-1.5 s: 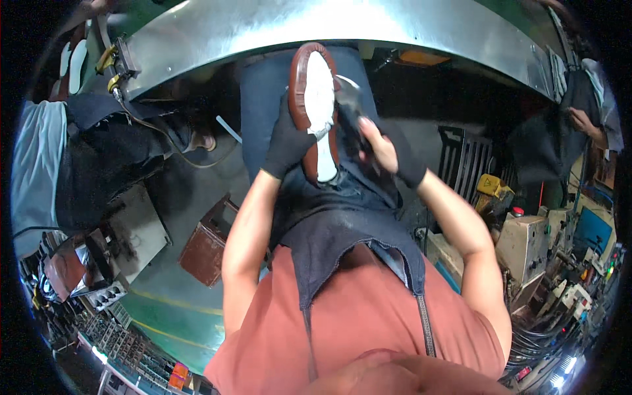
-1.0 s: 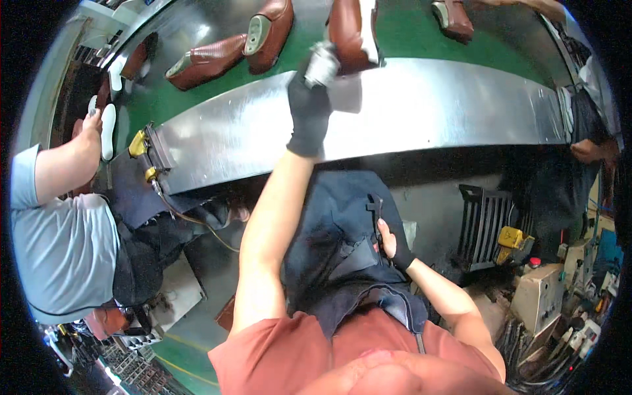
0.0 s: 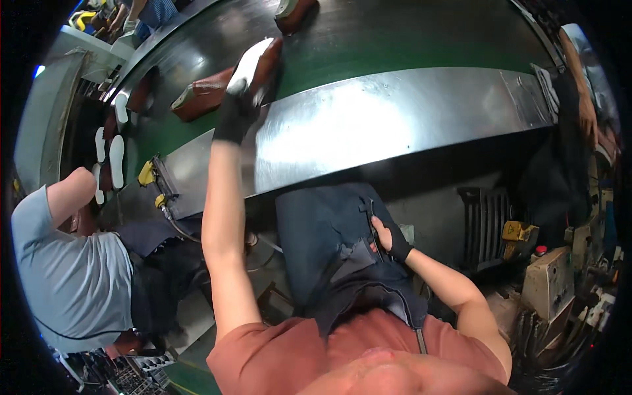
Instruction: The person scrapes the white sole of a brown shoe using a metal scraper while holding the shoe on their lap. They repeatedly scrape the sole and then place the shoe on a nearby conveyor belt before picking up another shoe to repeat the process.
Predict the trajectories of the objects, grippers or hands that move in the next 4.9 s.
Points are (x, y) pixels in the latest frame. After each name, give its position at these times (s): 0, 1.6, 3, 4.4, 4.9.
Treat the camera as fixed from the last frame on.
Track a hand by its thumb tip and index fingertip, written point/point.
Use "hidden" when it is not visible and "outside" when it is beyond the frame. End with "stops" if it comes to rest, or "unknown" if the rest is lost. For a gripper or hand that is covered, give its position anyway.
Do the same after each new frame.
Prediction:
brown leather shoe with white sole: (256, 71) (337, 294) (350, 246) (349, 233) (349, 241)
metal pincer-like scraping tool: (371, 221) (368, 317) (369, 226) (393, 233) (393, 231)
left hand: (246, 104)/(238, 94) (340, 298)/(331, 275) (344, 249)/(333, 232) (348, 228)/(330, 230) (331, 234)/(323, 223)
right hand: (374, 216)/(367, 229) (375, 313)/(376, 304) (377, 232)/(387, 239) (400, 240)/(398, 245) (399, 242)/(408, 246)

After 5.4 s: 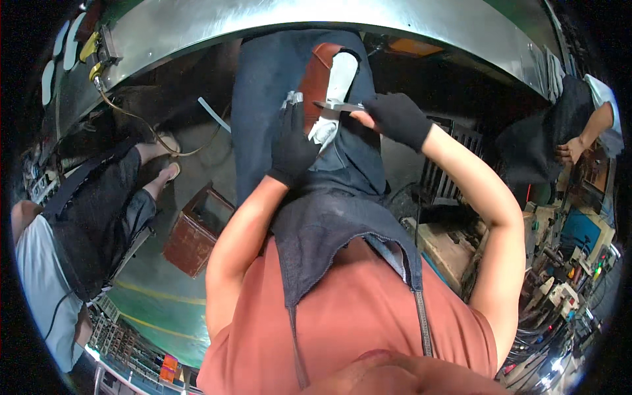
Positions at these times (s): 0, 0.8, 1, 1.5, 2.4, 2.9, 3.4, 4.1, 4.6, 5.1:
brown leather shoe with white sole: (328, 97) (319, 101) (318, 113) (322, 99) (307, 104) (309, 92) (296, 95) (310, 97) (302, 101) outside
metal pincer-like scraping tool: (346, 108) (340, 117) (352, 134) (348, 110) (374, 122) (351, 130) (335, 120) (358, 95) (357, 123) (335, 98)
left hand: (330, 131)/(300, 98) (318, 113)/(304, 84) (301, 166)/(291, 141) (318, 139)/(294, 118) (301, 117)/(283, 94) (311, 119)/(292, 102) (297, 99)/(292, 84) (293, 77)/(300, 73) (307, 111)/(299, 90) outside
right hand: (356, 119)/(375, 117) (347, 131)/(349, 125) (359, 145)/(365, 154) (354, 124)/(362, 131) (383, 135)/(389, 149) (353, 127)/(366, 131) (346, 132)/(358, 133) (370, 109)/(379, 126) (366, 132)/(351, 155) (341, 100)/(331, 122)

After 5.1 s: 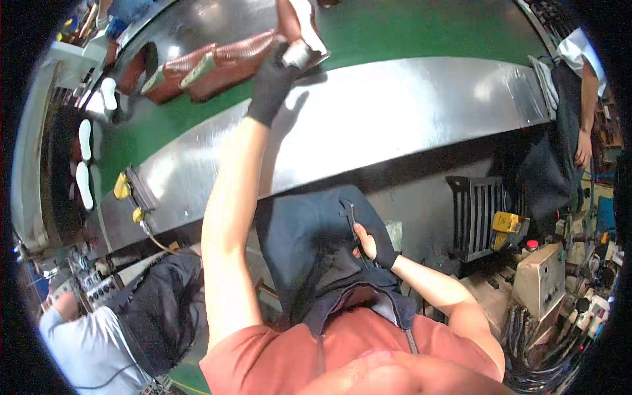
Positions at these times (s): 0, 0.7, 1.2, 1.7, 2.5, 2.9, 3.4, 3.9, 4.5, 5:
brown leather shoe with white sole: (301, 30) (342, 12) (342, 12) (342, 12) hidden hidden hidden hidden hidden hidden
brown leather shoe with white sole: (227, 67) (254, 59) (246, 49) (249, 143) (329, 305) (325, 321) (329, 325) (320, 256) (340, 265) (335, 252)
metal pincer-like scraping tool: (352, 221) (352, 218) (360, 221) (364, 224) (347, 278) (350, 303) (369, 326) (350, 251) (353, 243) (378, 231)
left hand: (303, 58)/(299, 51) (236, 87)/(218, 67) (240, 79)/(211, 71) (227, 187)/(227, 172) (320, 256)/(334, 247) (306, 302)/(322, 282) (341, 317)/(335, 293) (305, 241)/(313, 225) (338, 266)/(322, 245) (343, 231)/(323, 211)
right hand: (357, 224)/(353, 241) (357, 216)/(355, 245) (365, 223)/(358, 244) (368, 221)/(362, 237) (356, 282)/(339, 292) (354, 308)/(350, 296) (371, 326)/(368, 313) (359, 279)/(355, 271) (363, 253)/(381, 245) (389, 241)/(407, 229)

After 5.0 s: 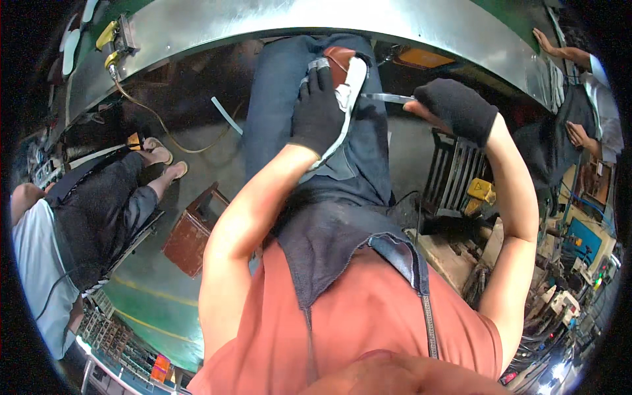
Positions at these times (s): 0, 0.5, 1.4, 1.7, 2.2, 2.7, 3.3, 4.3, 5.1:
brown leather shoe with white sole: (339, 104) (331, 117) (277, 114) (330, 112) (324, 96) (307, 91) (333, 97) (323, 99) (322, 103)
metal pincer-like scraping tool: (391, 98) (366, 148) (397, 143) (381, 135) (345, 128) (304, 197) (359, 87) (335, 104) (364, 91)
left hand: (345, 99)/(330, 69) (317, 145)/(327, 140) (295, 109)/(275, 77) (308, 113)/(309, 103) (332, 141)/(305, 109) (307, 106)/(291, 86) (346, 124)/(327, 84) (332, 125)/(326, 92) (337, 122)/(317, 79)
right hand: (405, 108)/(421, 109) (375, 154)/(372, 171) (401, 158)/(394, 168) (394, 155)/(388, 163) (357, 133)/(373, 122) (331, 193)/(340, 174) (376, 103)/(395, 110) (352, 118)/(369, 110) (374, 100)/(370, 128)

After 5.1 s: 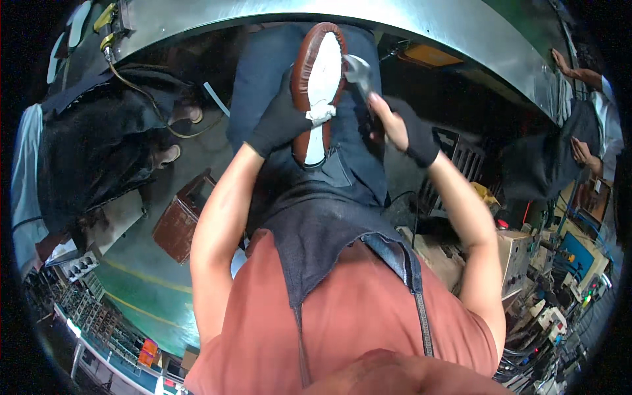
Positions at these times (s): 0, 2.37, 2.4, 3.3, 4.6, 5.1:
brown leather shoe with white sole: hidden (307, 97) (310, 98) (311, 159) (304, 95) (315, 110)
metal pincer-like scraping tool: (362, 84) (322, 113) (325, 112) (335, 225) (340, 71) (335, 89)
left hand: (332, 115)/(314, 69) (291, 38)/(319, 52) (298, 40)/(326, 53) (305, 196)/(319, 129) (287, 75)/(289, 63) (296, 133)/(298, 100)
right hand: (372, 94)/(367, 123) (340, 135)/(316, 144) (339, 130)/(311, 134) (333, 224)/(334, 208) (352, 80)/(341, 114) (347, 102)/(372, 106)

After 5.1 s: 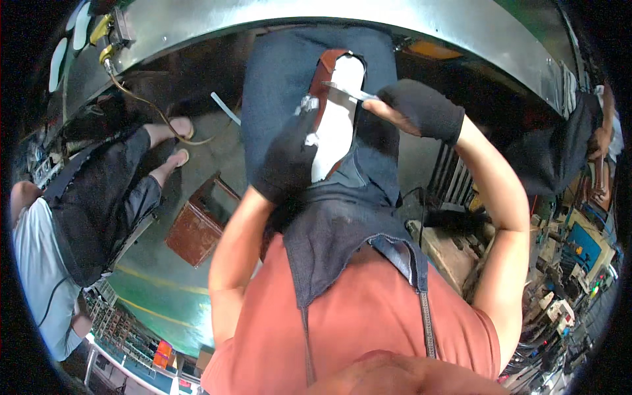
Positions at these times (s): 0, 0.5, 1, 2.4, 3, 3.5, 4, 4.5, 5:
brown leather shoe with white sole: (334, 116) (330, 107) (332, 114) (249, 137) (343, 91) (321, 76) (339, 91) (338, 89) (340, 94)
metal pincer-like scraping tool: (354, 95) (369, 78) (366, 144) (415, 148) (339, 129) (369, 108) (359, 97) (376, 106) (383, 110)
left hand: (316, 140)/(316, 107) (331, 88)/(310, 64) (312, 145)/(318, 134) (252, 141)/(227, 99) (339, 142)/(307, 104) (320, 93)/(297, 74) (305, 69)/(329, 67) (339, 83)/(326, 65) (326, 74)/(325, 65)
right hand: (367, 108)/(390, 110) (390, 95)/(412, 86) (377, 151)/(380, 166) (419, 165)/(417, 175) (354, 138)/(375, 135) (375, 121)/(388, 107) (374, 116)/(386, 122) (394, 125)/(413, 121) (398, 126)/(400, 147)

